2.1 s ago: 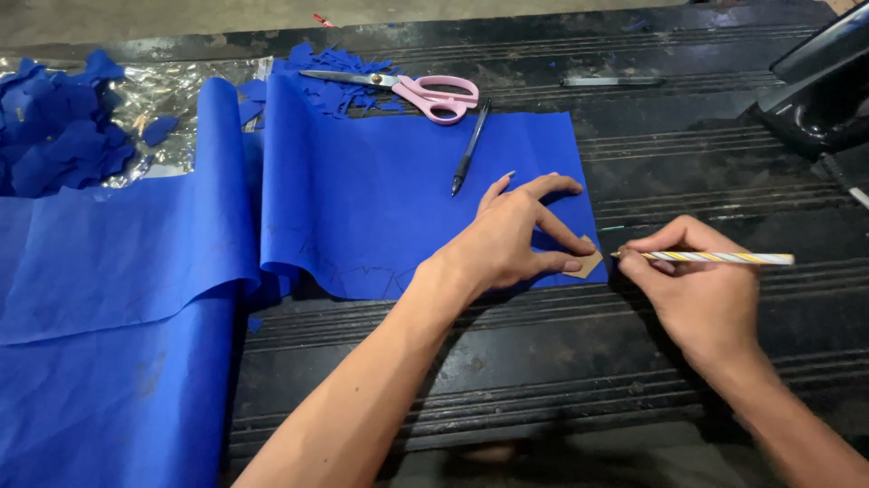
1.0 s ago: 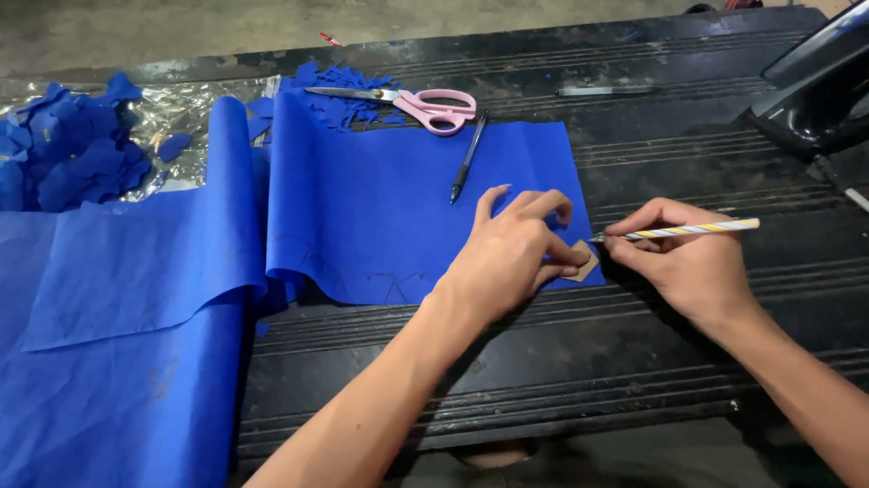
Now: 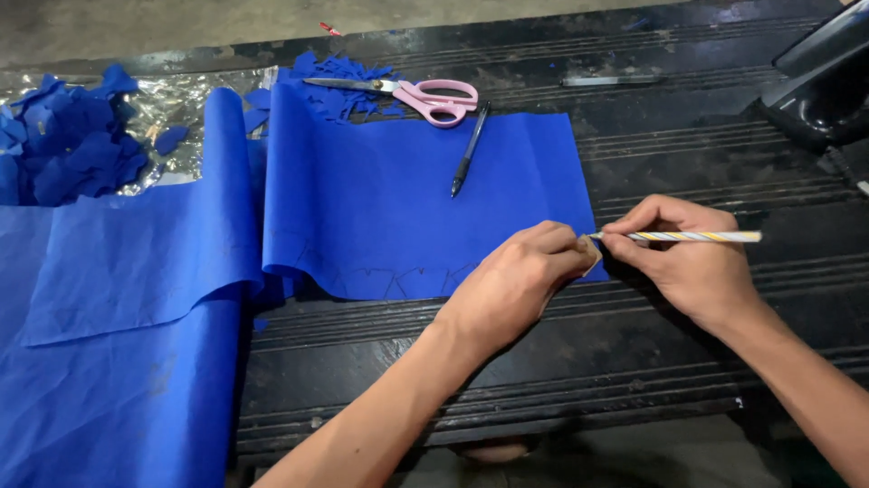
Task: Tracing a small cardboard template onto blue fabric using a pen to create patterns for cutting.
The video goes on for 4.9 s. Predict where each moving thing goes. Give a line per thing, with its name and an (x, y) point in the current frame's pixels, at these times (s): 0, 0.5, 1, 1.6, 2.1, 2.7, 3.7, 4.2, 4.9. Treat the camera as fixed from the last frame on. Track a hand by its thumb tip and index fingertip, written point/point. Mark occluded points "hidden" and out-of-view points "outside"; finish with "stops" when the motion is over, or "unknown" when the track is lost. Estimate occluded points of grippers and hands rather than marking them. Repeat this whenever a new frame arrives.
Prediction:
yellow and white striped pen: (675, 236) (694, 233) (676, 241) (681, 241) (687, 244) (668, 241) (696, 245) (703, 246) (657, 230)
right hand: (604, 236)/(615, 237) (621, 231)/(632, 236) (605, 237)/(617, 239) (606, 239)/(616, 244) (611, 243)/(628, 253) (599, 235)/(605, 234) (619, 253)/(642, 263) (621, 258)/(649, 270) (595, 255)/(593, 247)

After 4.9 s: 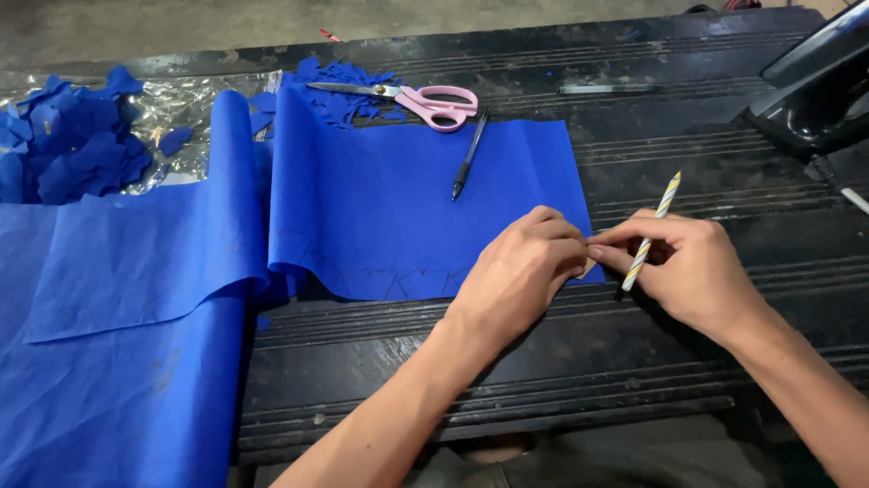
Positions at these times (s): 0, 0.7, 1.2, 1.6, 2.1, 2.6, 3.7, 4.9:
small brown cardboard template: (587, 263) (583, 256) (581, 256) (580, 256) (573, 253) stops
yellow and white striped pen: (650, 232) (651, 231) (662, 197) (653, 228) (647, 237) (655, 235) (629, 207) (644, 257)
left hand: (584, 261)/(575, 272) (586, 269)/(576, 274) (584, 277)/(570, 280) (578, 276)/(570, 270) (578, 267)/(571, 267) (581, 267)/(573, 268) (581, 273)/(569, 271) (569, 274)/(571, 254)
right hand: (592, 256)/(590, 248) (591, 255)/(588, 248) (640, 174)/(590, 196) (588, 247)/(587, 236) (582, 255)/(589, 250) (583, 256)/(606, 254) (582, 252)/(587, 245) (570, 253)/(592, 260)

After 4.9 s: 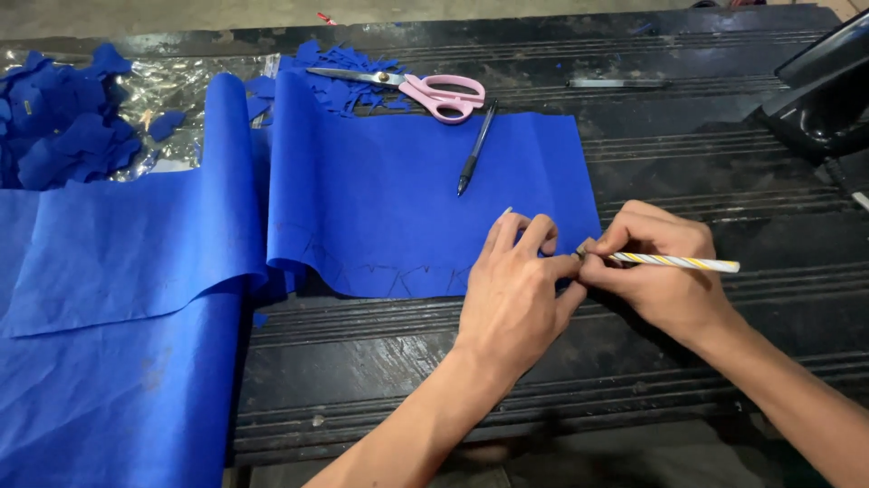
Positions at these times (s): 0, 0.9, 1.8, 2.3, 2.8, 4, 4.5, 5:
yellow and white striped pen: (659, 260) (665, 255) (659, 202) (631, 185) (628, 184) (631, 185) (624, 190) (638, 190)
left hand: (580, 275)/(583, 255) (580, 273)/(577, 268) (592, 272)/(579, 274) stops
right hand: (581, 253)/(604, 262) (584, 259)/(609, 262) (600, 223)/(599, 217) (590, 227)/(582, 224) (585, 225)/(580, 226) (588, 224)/(582, 222) (585, 231)/(579, 229) (593, 224)/(589, 222)

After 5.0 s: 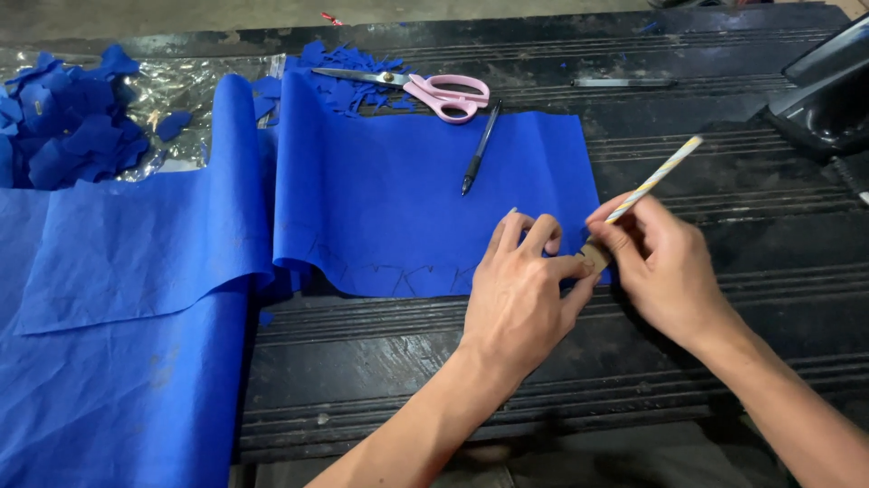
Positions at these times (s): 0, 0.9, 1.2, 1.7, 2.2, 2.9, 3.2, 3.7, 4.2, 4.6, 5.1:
yellow and white striped pen: (642, 190) (639, 190) (642, 189) (755, 199) (646, 282) (714, 259) (677, 281) (648, 260) (645, 251) (643, 258) (645, 259)
left hand: (595, 272)/(585, 276) (594, 271)/(584, 277) (596, 270)/(585, 275) (599, 271)/(585, 274) (597, 267)/(585, 264) (596, 264)/(604, 237) (587, 258)/(603, 236) (590, 259)/(602, 235) (590, 257)/(604, 234) (590, 253)/(606, 232) (587, 247)/(605, 226)
right hand: (597, 224)/(593, 221) (600, 221)/(594, 223) (599, 223)/(596, 223) (673, 186)/(681, 194) (596, 269)/(609, 257) (703, 224)/(655, 198) (594, 266)/(600, 259) (580, 260)/(582, 259) (574, 262)/(591, 267) (575, 257)/(588, 257) (571, 261)/(585, 259)

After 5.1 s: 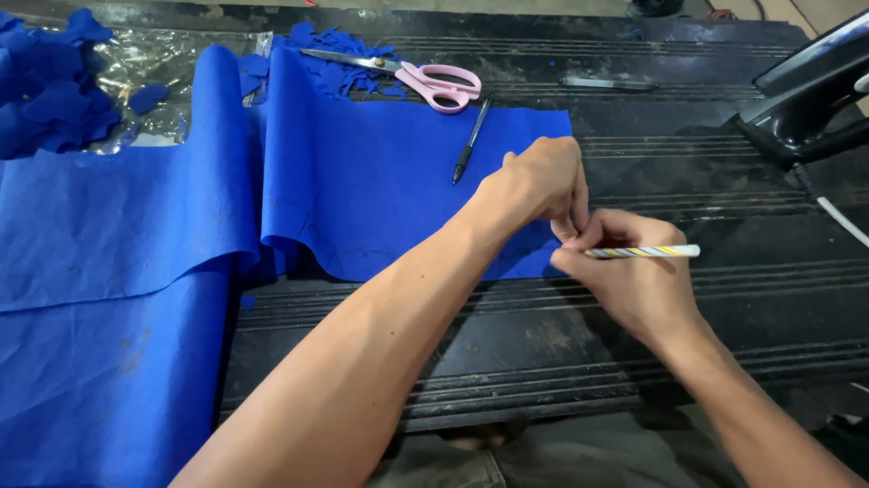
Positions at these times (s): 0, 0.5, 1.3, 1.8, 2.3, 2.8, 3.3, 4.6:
small brown cardboard template: hidden hidden (575, 256) (530, 240) stops
yellow and white striped pen: (630, 252) (628, 256) (705, 250) (685, 255) (649, 259) (645, 262) stops
left hand: (573, 242)/(592, 221) (567, 246)/(584, 228) (575, 254)/(588, 232) (526, 219)/(530, 222) (546, 244)/(548, 230) (545, 247)/(549, 232) (547, 250)/(560, 229) (549, 252)/(558, 229)
right hand: (560, 253)/(573, 251) (557, 254)/(575, 250) (622, 234)/(628, 241) (606, 255)/(610, 246) (573, 262)/(589, 263) (571, 267)/(592, 270) (569, 272)/(590, 276) (569, 260)/(588, 270)

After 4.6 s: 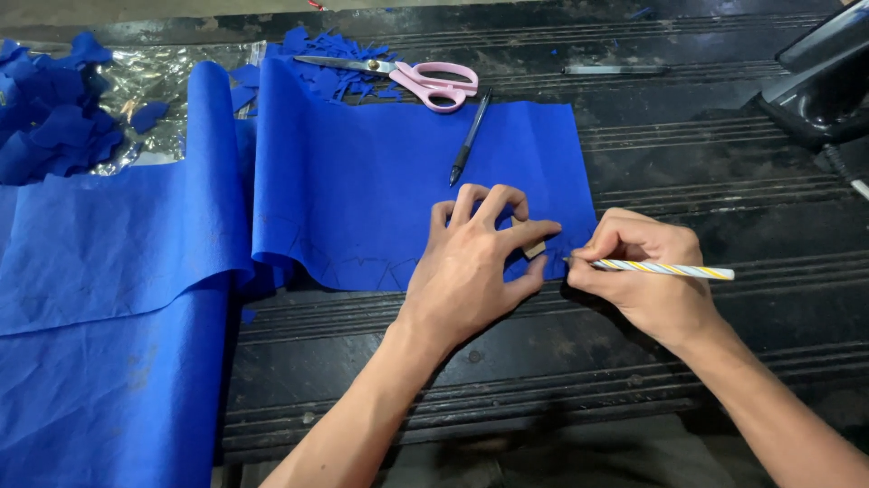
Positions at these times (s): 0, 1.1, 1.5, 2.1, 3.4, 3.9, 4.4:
small brown cardboard template: (532, 245) hidden hidden hidden (520, 226) hidden hidden
yellow and white striped pen: (649, 267) (670, 250) (663, 234) (651, 237) (654, 240) (658, 249) (654, 250)
left hand: (546, 255)/(556, 230) (551, 271)/(551, 252) stops
right hand: (570, 261)/(590, 272) (595, 236)/(597, 232) (591, 246)/(589, 238) (579, 249)/(580, 244) (583, 247)/(581, 244) (580, 248)/(591, 254) (579, 251)/(584, 250)

